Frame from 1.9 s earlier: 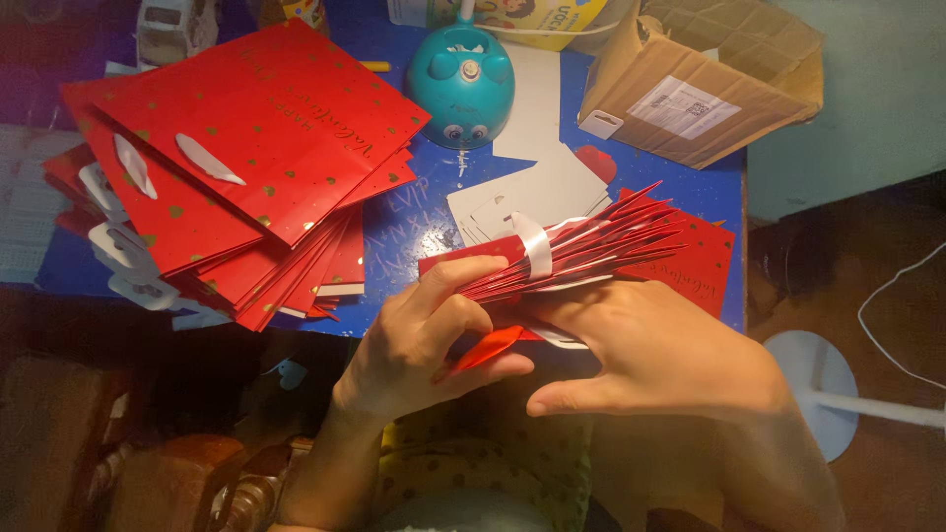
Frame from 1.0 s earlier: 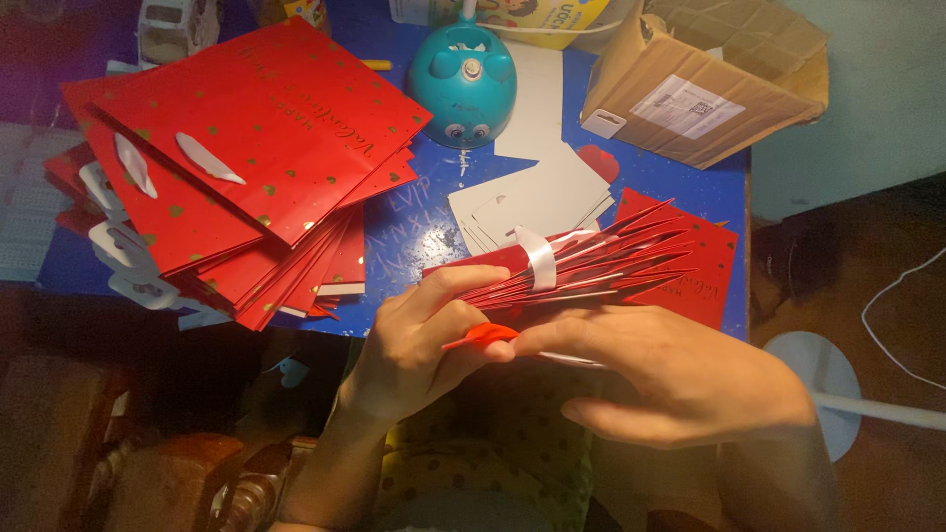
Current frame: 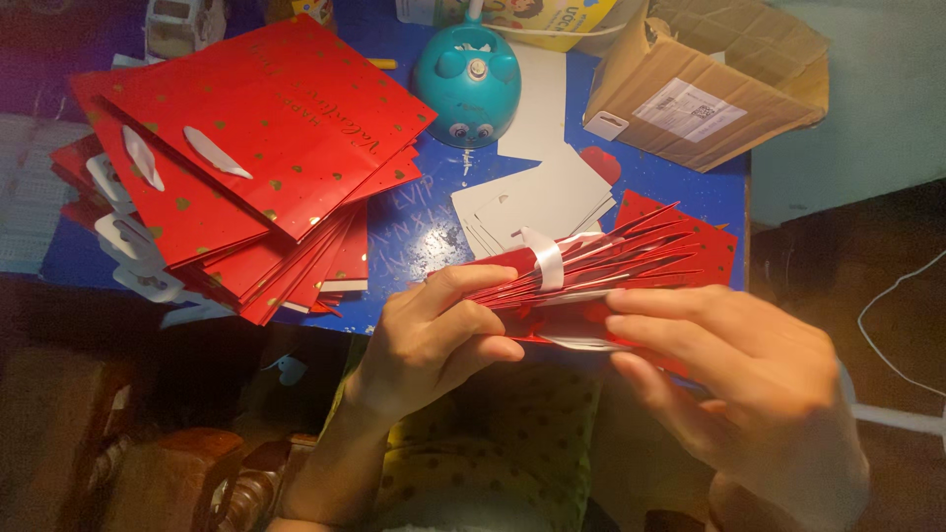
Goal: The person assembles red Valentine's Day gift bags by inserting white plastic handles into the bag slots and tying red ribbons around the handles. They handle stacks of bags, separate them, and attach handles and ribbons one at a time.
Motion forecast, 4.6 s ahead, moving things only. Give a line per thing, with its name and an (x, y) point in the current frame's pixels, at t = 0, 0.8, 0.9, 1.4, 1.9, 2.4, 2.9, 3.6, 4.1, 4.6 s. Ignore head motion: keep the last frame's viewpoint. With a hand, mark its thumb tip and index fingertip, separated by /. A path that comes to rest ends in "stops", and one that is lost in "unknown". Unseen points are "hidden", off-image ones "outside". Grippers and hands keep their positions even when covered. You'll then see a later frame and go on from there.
bundle of red gift bags: (569, 284) (569, 282) (570, 282) (573, 283) (580, 295) (583, 284) (366, 110) (247, 177) (293, 203) (293, 203)
single red gift bag: (698, 259) (698, 259) (698, 259) (698, 259) (698, 259) (698, 259) (698, 259) (698, 259) (720, 307) (725, 312)
left hand: (524, 359)/(485, 327) (534, 353)/(521, 268) (536, 358)/(523, 270) (539, 368)/(526, 280) (541, 346)/(490, 221) (533, 307)/(531, 264) (212, 213)/(202, 174) (365, 306)/(352, 299) (600, 345)/(622, 325) (614, 370)/(618, 350)
right hand: (605, 364)/(608, 305) (583, 379)/(573, 336) (572, 410)/(554, 333) (556, 425)/(557, 340) (631, 371)/(752, 200) (661, 319)/(694, 229) (442, 232)/(509, 157) (359, 260)/(360, 199) (627, 362)/(645, 336) (668, 401)/(677, 376)

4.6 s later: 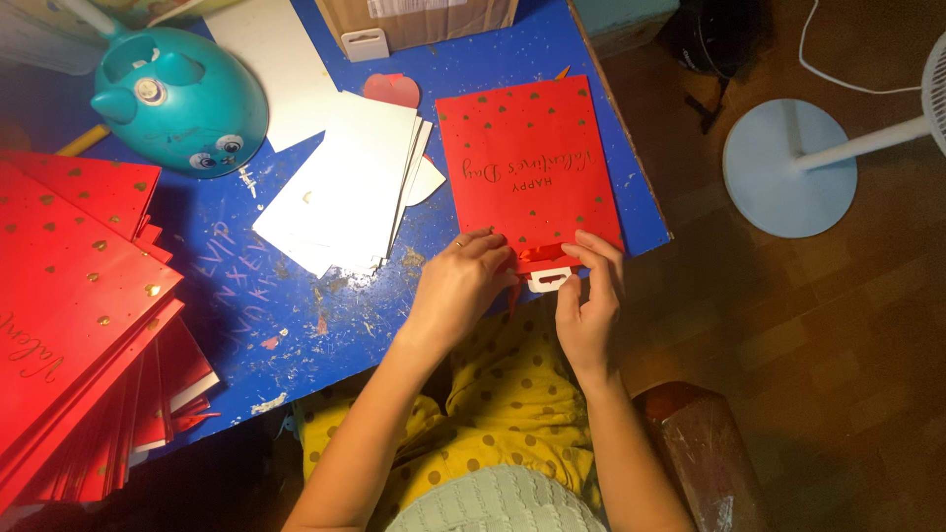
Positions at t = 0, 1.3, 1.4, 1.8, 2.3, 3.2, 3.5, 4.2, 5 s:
single red gift bag: (529, 174) (536, 161) (534, 161) (531, 159) (525, 157) (510, 149) (526, 150) (505, 166) (25, 239)
left hand: (510, 277)/(504, 256) (495, 245)/(493, 239) (494, 243)/(491, 235) (494, 245)/(491, 240) (498, 247)/(495, 241) (503, 249)/(500, 240) (504, 258)/(505, 245) (484, 243)/(480, 232) (139, 386)/(113, 361)
right hand: (575, 278)/(568, 250) (547, 249)/(549, 235) (576, 249)/(569, 243) (543, 286)/(524, 274) (551, 266)/(544, 241) (546, 271)/(540, 259) (550, 258)/(547, 251) (634, 277)/(651, 259) (288, 207)/(273, 130)

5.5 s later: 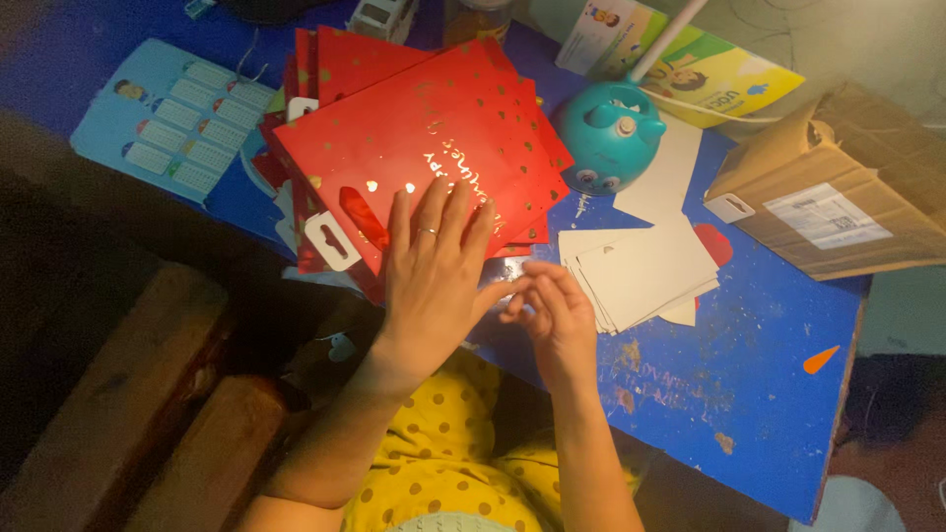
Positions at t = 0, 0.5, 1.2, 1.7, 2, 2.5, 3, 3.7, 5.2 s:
bundle of red gift bags: (362, 81) (362, 81) (377, 83) (429, 133) (487, 178) (438, 109) (426, 114) stops
single red gift bag: (414, 160) (409, 161) (401, 162) (424, 214) (479, 248) (426, 204) (419, 209) stops
stack of white cards: (643, 273) (643, 273) (643, 273) (643, 273) (643, 273) (643, 273) (643, 273) (648, 287) (647, 320)
left hand: (520, 278)/(487, 195) (468, 266)/(468, 182) (456, 239)/(486, 186) (449, 310)/(498, 278) (530, 354)/(560, 336) (532, 330)/(574, 300) (625, 372)/(644, 352) (629, 315)/(620, 254) (616, 334)/(621, 274)
right hand: (542, 274)/(524, 260) (573, 143)/(569, 126) (562, 179)/(534, 165) (551, 259)/(548, 217) (588, 286)/(579, 247) (608, 219)/(571, 189) (631, 242)/(586, 219) (678, 280)/(717, 259) (699, 325)/(722, 293)

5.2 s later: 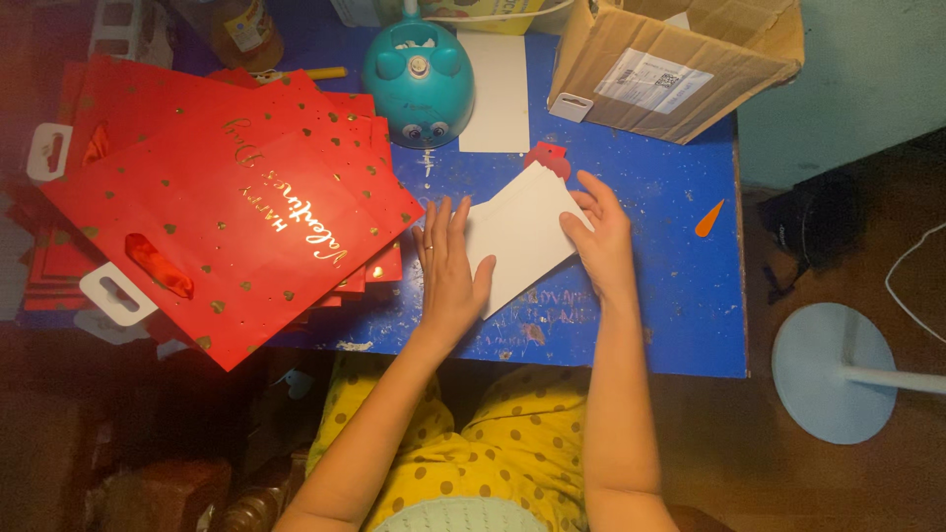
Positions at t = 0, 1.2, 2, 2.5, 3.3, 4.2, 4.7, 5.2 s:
stack of white cards: (517, 233) (524, 300) (529, 299) (548, 234) (548, 266) (547, 265) (563, 245) (663, 191)
red and white heart tags: (548, 161) (544, 186) (534, 241) (698, 76) hidden hidden hidden hidden
open cardboard box: (673, 62) (673, 62) (673, 62) (673, 62) (664, 121) (670, 46) stops
left hand: (490, 260)/(462, 201) (477, 293)/(466, 280) (478, 291)/(465, 286) (495, 257)/(483, 253) (497, 270)/(490, 265) (495, 271)/(491, 266) (517, 249)/(510, 217) (531, 288)/(540, 264)
right hand: (563, 219)/(575, 179) (533, 182)/(558, 146) (526, 243)/(541, 214) (712, 61)/(728, 43) (652, 191)/(661, 179) (666, 157)/(702, 113) (601, 260)/(621, 231) (714, 203)/(765, 178)

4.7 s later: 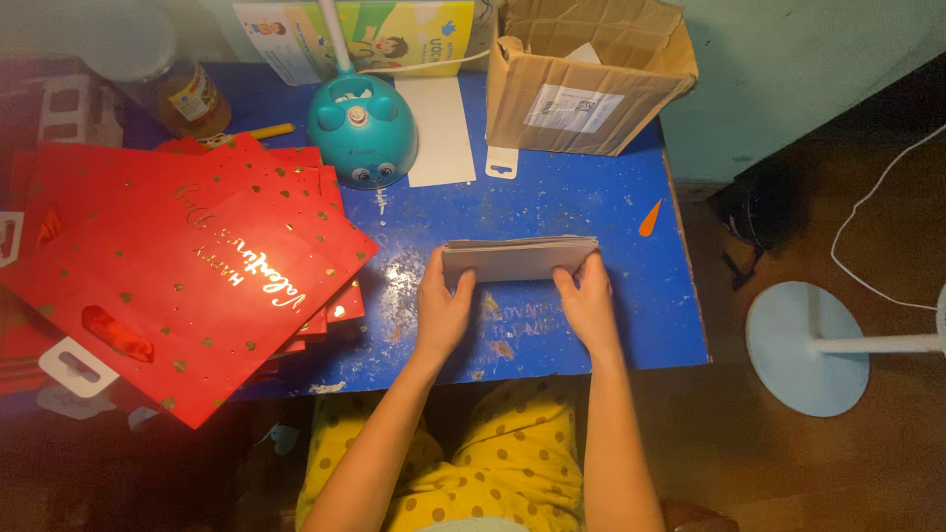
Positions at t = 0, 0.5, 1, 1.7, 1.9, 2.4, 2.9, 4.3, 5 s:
bundle of red gift bags: (133, 185) (133, 185) (133, 185) (133, 185) (146, 176) (296, 227) (389, 215) (473, 241) (482, 237)
single red gift bag: (192, 281) (192, 281) (192, 281) (185, 251) (192, 244) (336, 278) (401, 272) hidden hidden
stack of white cards: (519, 259) (606, 197) stops
left hand: (473, 268)/(462, 240) (490, 303)/(495, 279) (402, 316)/(381, 280) (264, 316)/(254, 234) (272, 319)/(263, 238) (371, 341)/(387, 297) (421, 360)/(432, 307) (485, 254)/(476, 187) (480, 307)/(487, 187)
right hand: (555, 268)/(569, 239) (650, 202)/(689, 174) (365, 213)/(366, 189) (341, 258)/(330, 239) (350, 261)/(340, 237) (495, 233)/(441, 240) (480, 265)/(478, 229) (569, 258)/(570, 243) (581, 280)/(594, 223)

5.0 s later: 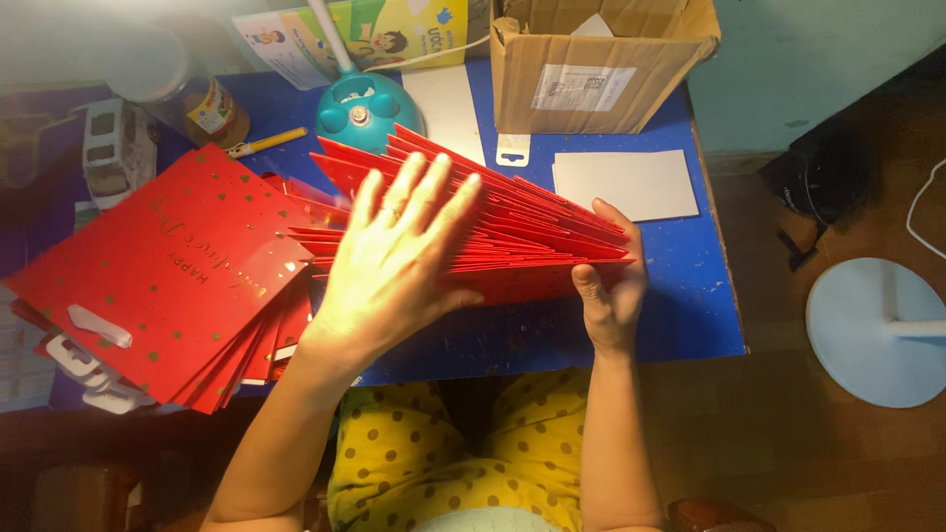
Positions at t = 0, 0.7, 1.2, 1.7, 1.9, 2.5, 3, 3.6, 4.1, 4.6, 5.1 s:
bundle of red gift bags: (480, 229) (468, 226) (467, 228) (473, 242) (481, 250) (489, 255) (484, 260) (620, 273) (632, 261) (632, 245) (632, 245)
single red gift bag: hidden hidden hidden hidden hidden hidden hidden (621, 273) (640, 266) (640, 246) (640, 246)
left hand: (476, 303)/(471, 178) (410, 266)/(333, 124) (424, 264)/(334, 110) (446, 289)/(404, 138) (428, 259)/(412, 203) (473, 273)/(445, 197) (450, 260)/(434, 241) (602, 225)/(635, 159) (666, 347)/(691, 299) (427, 262)/(378, 205) (300, 278)/(209, 221)
right hand: (580, 271)/(601, 208) (571, 271)/(586, 216) (561, 264)/(579, 204) (544, 257)/(550, 230) (551, 252)/(558, 231) (612, 243)/(707, 193) (538, 268)/(548, 246) (716, 305)/(710, 316) (705, 299)/(727, 276) (487, 238)/(476, 223) (328, 195)/(327, 183)

